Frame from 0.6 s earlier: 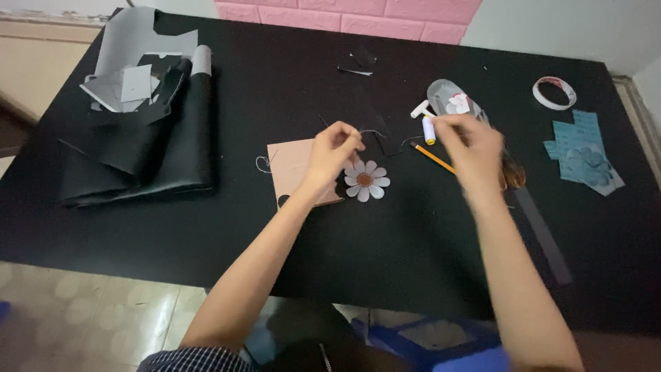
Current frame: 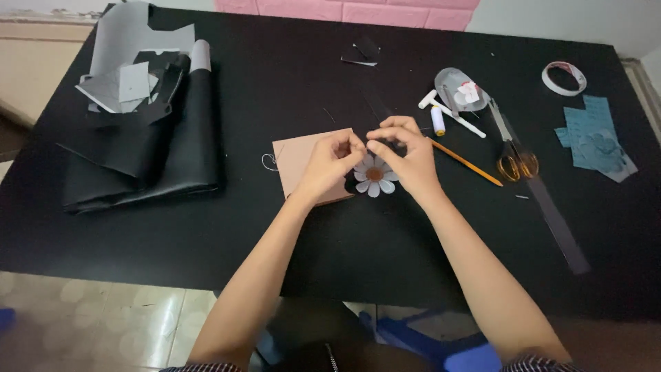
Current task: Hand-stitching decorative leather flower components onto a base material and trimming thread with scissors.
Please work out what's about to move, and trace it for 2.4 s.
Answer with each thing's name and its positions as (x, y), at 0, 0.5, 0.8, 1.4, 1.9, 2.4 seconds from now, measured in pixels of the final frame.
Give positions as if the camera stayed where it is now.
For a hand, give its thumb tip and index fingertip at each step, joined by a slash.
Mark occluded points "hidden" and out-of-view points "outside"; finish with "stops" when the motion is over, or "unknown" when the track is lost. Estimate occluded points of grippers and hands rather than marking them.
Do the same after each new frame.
length of white sewing thread: (365, 146) (365, 141) (359, 141) (361, 143) (370, 146) (378, 150)
left hand: (365, 150)/(367, 152) (355, 143)/(356, 145) (350, 140)/(350, 143) (353, 142)/(354, 145) (359, 153)/(365, 152) (371, 160)/(377, 158)
right hand: (369, 143)/(371, 135) (376, 141)/(378, 141) (370, 147)/(370, 145) (361, 155)/(362, 143) (388, 138)/(387, 145) (389, 132)/(383, 131)

